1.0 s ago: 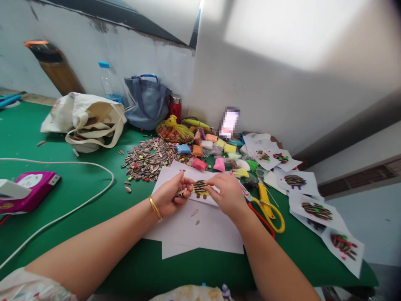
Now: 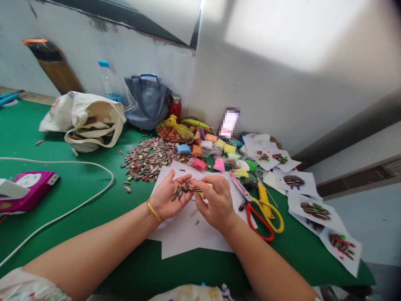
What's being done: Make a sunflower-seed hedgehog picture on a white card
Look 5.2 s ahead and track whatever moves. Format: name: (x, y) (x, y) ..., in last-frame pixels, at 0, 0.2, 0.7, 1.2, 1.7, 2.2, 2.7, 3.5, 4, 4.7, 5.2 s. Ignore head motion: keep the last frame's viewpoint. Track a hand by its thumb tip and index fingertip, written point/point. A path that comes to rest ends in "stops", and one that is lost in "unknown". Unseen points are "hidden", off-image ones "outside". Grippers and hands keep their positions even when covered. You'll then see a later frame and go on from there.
handful of sunflower seeds: (181, 191) (180, 191) (185, 193) (183, 195) (187, 199) (183, 198) (177, 191) (177, 191) (178, 190) (179, 187) (183, 188)
striped sunflower seed: hidden hidden hidden (191, 191) (197, 190) (198, 188) (211, 190) (208, 191) (207, 192) hidden hidden
left hand: (176, 170)/(190, 175) (176, 170)/(190, 175) (181, 172)/(196, 178) (180, 171)/(198, 177) (199, 189)/(201, 187) (199, 185)/(196, 188) (186, 174)/(187, 180) (187, 174)/(187, 180) (188, 174)/(187, 180) (176, 170)/(185, 173) (177, 169)/(192, 174)
right hand: (199, 194)/(193, 183) (196, 192)/(194, 181) (201, 187)/(194, 179) (195, 193)/(194, 190) (201, 188)/(199, 186) (202, 188)/(201, 191) (217, 193)/(214, 194) (210, 192)/(208, 194) (210, 192)/(207, 196) (199, 194)/(200, 194) (192, 195)/(189, 194)

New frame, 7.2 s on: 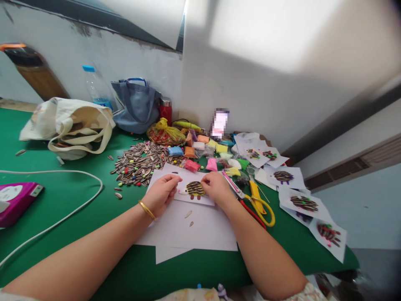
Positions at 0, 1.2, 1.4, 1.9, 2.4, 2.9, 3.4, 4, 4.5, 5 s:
striped sunflower seed: hidden hidden hidden hidden hidden hidden (193, 199) (205, 185) stops
left hand: (183, 176)/(180, 181) (188, 182)/(192, 185) (192, 187)/(186, 193) (191, 187)/(189, 192) (184, 181)/(189, 186) (184, 179)/(197, 193) (197, 199)/(192, 203) (182, 179)/(180, 182) stops
right hand: (205, 183)/(202, 187) (195, 186)/(191, 187) (195, 186)/(191, 190) (194, 189)/(190, 190) (194, 189)/(194, 193) (189, 198)/(182, 191) (194, 200)/(196, 200) (210, 185)/(209, 188) (206, 185)/(206, 189) (205, 185)/(205, 188)

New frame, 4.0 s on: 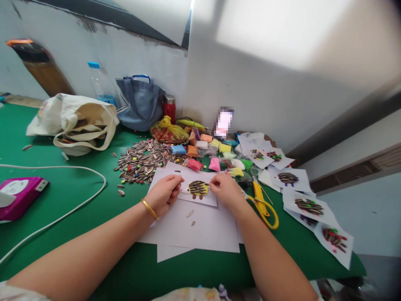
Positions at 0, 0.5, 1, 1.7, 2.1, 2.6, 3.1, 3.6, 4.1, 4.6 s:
striped sunflower seed: hidden hidden hidden hidden hidden hidden hidden hidden (193, 188) (207, 177)
left hand: (185, 177)/(182, 181) (185, 177)/(183, 181) (185, 177)/(183, 182) (185, 177)/(184, 182) (186, 178)/(183, 182) (185, 177)/(183, 181) (180, 175)/(182, 179) (170, 170)/(183, 174) (186, 178)/(190, 179) (190, 180)/(189, 186)
right hand: (212, 185)/(211, 187) (209, 185)/(208, 188) (208, 184)/(208, 188) (209, 185)/(206, 186) (208, 185)/(204, 186) (207, 185)/(204, 187) (206, 184)/(204, 187) (199, 187)/(195, 184) (197, 189)/(195, 189) (211, 179)/(209, 182)

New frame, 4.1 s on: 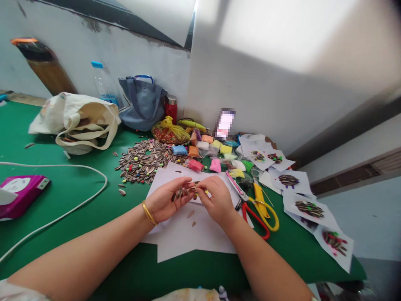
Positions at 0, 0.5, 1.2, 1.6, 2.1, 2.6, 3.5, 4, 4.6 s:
striped sunflower seed: (194, 189) (208, 178) (208, 183) (207, 183) (206, 183) (207, 183) (206, 184) (206, 185) hidden
left hand: (187, 178)/(191, 180) (191, 181)/(190, 186) (187, 177)/(185, 182) (188, 177)/(186, 182) (188, 177)/(186, 182) (188, 177)/(186, 183) (187, 177)/(186, 182) (187, 177)/(186, 182) (180, 174)/(184, 178)
right hand: (198, 189)/(196, 190) (212, 180)/(210, 182) (212, 184)/(208, 185) (210, 185)/(207, 185) (210, 185)/(206, 186) (211, 185)/(207, 184) (212, 186)/(207, 187) (211, 185)/(207, 186) (216, 180)/(211, 176)

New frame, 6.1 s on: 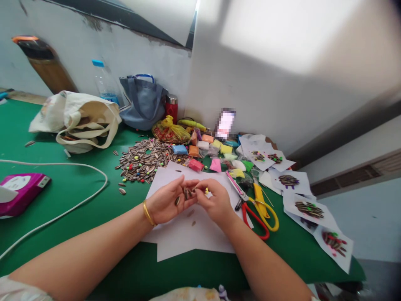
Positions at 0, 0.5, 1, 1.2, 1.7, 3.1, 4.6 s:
handful of sunflower seeds: (184, 196) hidden hidden hidden hidden (183, 190) (174, 193)
striped sunflower seed: (194, 191) (196, 191) (211, 186) (209, 187) (208, 186) hidden hidden
left hand: (187, 176)/(197, 182) (198, 190)/(192, 194) (189, 179)/(187, 182) (189, 180)/(188, 183) (189, 180)/(188, 183) (176, 170)/(192, 177) (186, 180)/(184, 183)
right hand: (198, 190)/(195, 192) (198, 191)/(198, 191) (216, 185)/(214, 188) (213, 187)/(212, 189) (210, 187)/(210, 190) (208, 183)/(204, 183) (216, 186)/(215, 190)

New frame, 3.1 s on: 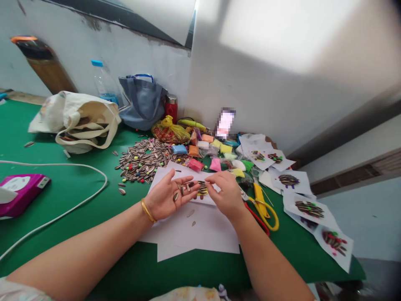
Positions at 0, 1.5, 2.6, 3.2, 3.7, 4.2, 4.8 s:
handful of sunflower seeds: (183, 190) (174, 193) (175, 193) hidden hidden hidden (174, 191)
left hand: (176, 170)/(192, 177) (186, 180)/(184, 183) (186, 180)/(184, 183) (186, 180)/(184, 183) (187, 180)/(185, 183) (187, 181)/(185, 183) (183, 177)/(184, 181)
right hand: (208, 182)/(204, 183) (216, 186)/(215, 190) (211, 188)/(211, 191) (212, 191)/(212, 189) (212, 190)/(208, 191) stops

